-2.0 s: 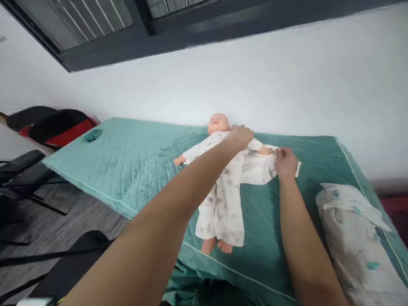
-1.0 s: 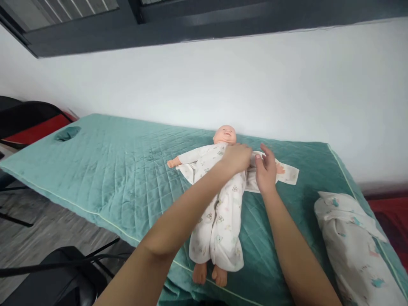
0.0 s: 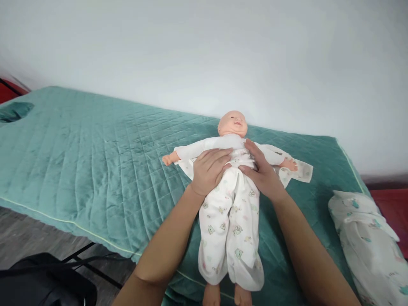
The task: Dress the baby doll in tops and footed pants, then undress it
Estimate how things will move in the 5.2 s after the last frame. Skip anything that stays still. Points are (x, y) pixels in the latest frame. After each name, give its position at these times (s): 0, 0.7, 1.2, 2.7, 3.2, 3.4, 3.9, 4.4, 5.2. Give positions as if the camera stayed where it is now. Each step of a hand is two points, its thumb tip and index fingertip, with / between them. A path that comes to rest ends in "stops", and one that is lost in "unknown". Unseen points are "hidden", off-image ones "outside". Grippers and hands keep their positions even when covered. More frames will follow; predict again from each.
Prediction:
white floral baby pants: (231, 217) (231, 228) (231, 222) (233, 226) (232, 225) (232, 226) (232, 223) (233, 210) (230, 210)
left hand: (229, 164)/(233, 159) (228, 169)/(229, 156) (223, 166)/(219, 163) (206, 186)/(213, 170) (203, 187)/(207, 185) (202, 186)/(203, 186) (205, 181)/(207, 178) (216, 164)/(225, 153) (222, 165)/(224, 157)
right hand: (240, 168)/(244, 144) (252, 191)/(242, 176) (250, 183)/(240, 170) (258, 185)/(251, 183) (248, 189)/(254, 193) (252, 192)/(268, 199) (251, 197)/(255, 188) (253, 178)/(257, 176) (249, 178)/(255, 180)

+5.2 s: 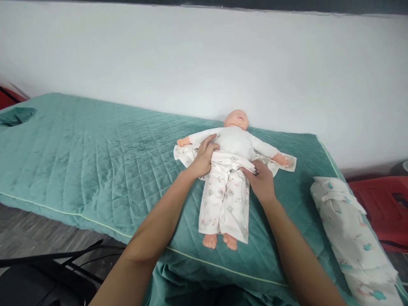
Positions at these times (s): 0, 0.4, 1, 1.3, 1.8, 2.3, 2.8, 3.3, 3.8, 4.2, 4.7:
white floral baby pants: (226, 195) (226, 195) (227, 198) (227, 198) (226, 204) (223, 207) (227, 196) (227, 202) (225, 211) (225, 212) (220, 222)
left hand: (217, 158)/(219, 151) (217, 158)/(219, 153) (213, 158)/(214, 158) (210, 160)/(212, 161) (203, 180)/(211, 178) (203, 176)/(208, 175) (207, 173)/(214, 167) (205, 190)/(214, 184) (207, 188)/(214, 184) (202, 211)/(211, 205) (199, 210)/(209, 206)
right hand: (241, 167)/(247, 169) (241, 167)/(247, 169) (242, 168)/(247, 169) (243, 169)/(247, 171) (244, 170)/(246, 171) (231, 182)/(240, 193) (238, 168)/(239, 174) (240, 173)/(240, 176) (240, 199)/(239, 201) (237, 193)/(237, 195) (219, 256)/(228, 219)

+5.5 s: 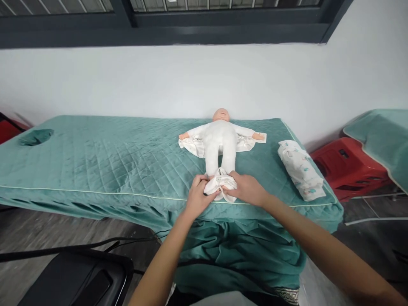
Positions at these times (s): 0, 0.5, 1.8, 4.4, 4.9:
baby doll: (221, 138) (221, 138) hidden (151, 134) (152, 132)
white floral baby pants: (221, 184) (229, 192) (213, 147) (175, 166) (182, 166)
white floral baby top: (245, 143) (245, 143) (245, 143) (245, 143) (217, 146)
left hand: (219, 191)/(212, 187) (208, 193)/(208, 186) (176, 83)/(158, 69) (148, 137)/(148, 134) (180, 148)/(182, 148)
right hand: (224, 189)/(229, 182) (232, 166)/(230, 175) (250, 76)/(257, 111) (192, 129)/(200, 129) (222, 132)/(225, 135)

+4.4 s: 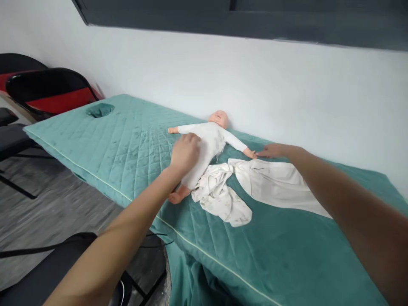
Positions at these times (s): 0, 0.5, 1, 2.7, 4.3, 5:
white floral baby pants: (221, 197) (236, 210) (325, 257) (335, 224) (325, 242) (332, 263)
white floral baby top: (277, 184) (266, 177) (305, 193) (291, 205) (308, 226) (284, 195)
left hand: (201, 149)/(200, 144) (242, 183)/(239, 179) (319, 212)/(321, 177) (307, 202)/(276, 177) (307, 202)/(301, 196) (305, 194)/(293, 187)
right hand: (250, 150)/(260, 153) (306, 178)/(306, 181) (347, 196)/(323, 191) (364, 231)/(341, 202) (339, 219)/(309, 206) (298, 225)/(289, 199)

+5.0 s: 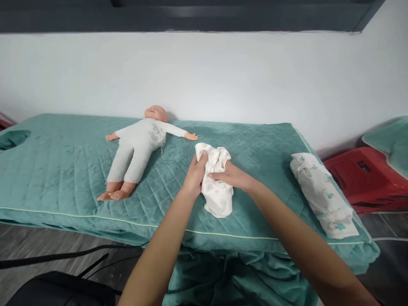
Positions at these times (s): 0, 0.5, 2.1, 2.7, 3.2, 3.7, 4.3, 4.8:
white floral baby pants: (217, 189) (119, 179) (65, 178) (67, 167) (56, 179) stops
white floral baby top: (217, 162) (140, 155) (90, 168) stops
white baby top with teal print: (322, 193) (322, 193) (322, 193) (322, 193) (322, 193) (316, 184) (191, 166) (193, 166)
left hand: (207, 152)/(210, 152) (146, 171)/(143, 158) (85, 171)/(49, 172) (70, 176)/(59, 169) (92, 166)/(79, 158) (228, 173)/(227, 168) (191, 161)/(204, 158) (188, 160)/(203, 153)
right hand: (209, 176)/(209, 162) (191, 173)/(184, 171) (236, 206)/(233, 205) (236, 207)/(232, 204) (265, 197)/(265, 186) (302, 187)/(312, 180) (209, 186)/(205, 170) (208, 184)/(207, 184)

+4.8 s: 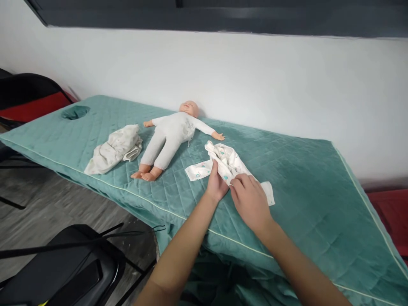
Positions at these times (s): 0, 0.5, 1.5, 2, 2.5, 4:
white baby top with teal print: (228, 167) (226, 178) (245, 178) (281, 193) (277, 185) hidden
white baby pants with teal print: hidden hidden (266, 194) (324, 225) outside outside
left hand: (215, 158)/(230, 154) (212, 159)/(230, 155) (229, 169)/(235, 168) (236, 173)/(239, 171) (224, 163)/(235, 162) (209, 170)/(208, 171)
right hand: (232, 186)/(230, 186) (230, 179)/(229, 161) (269, 164)/(270, 159) unknown

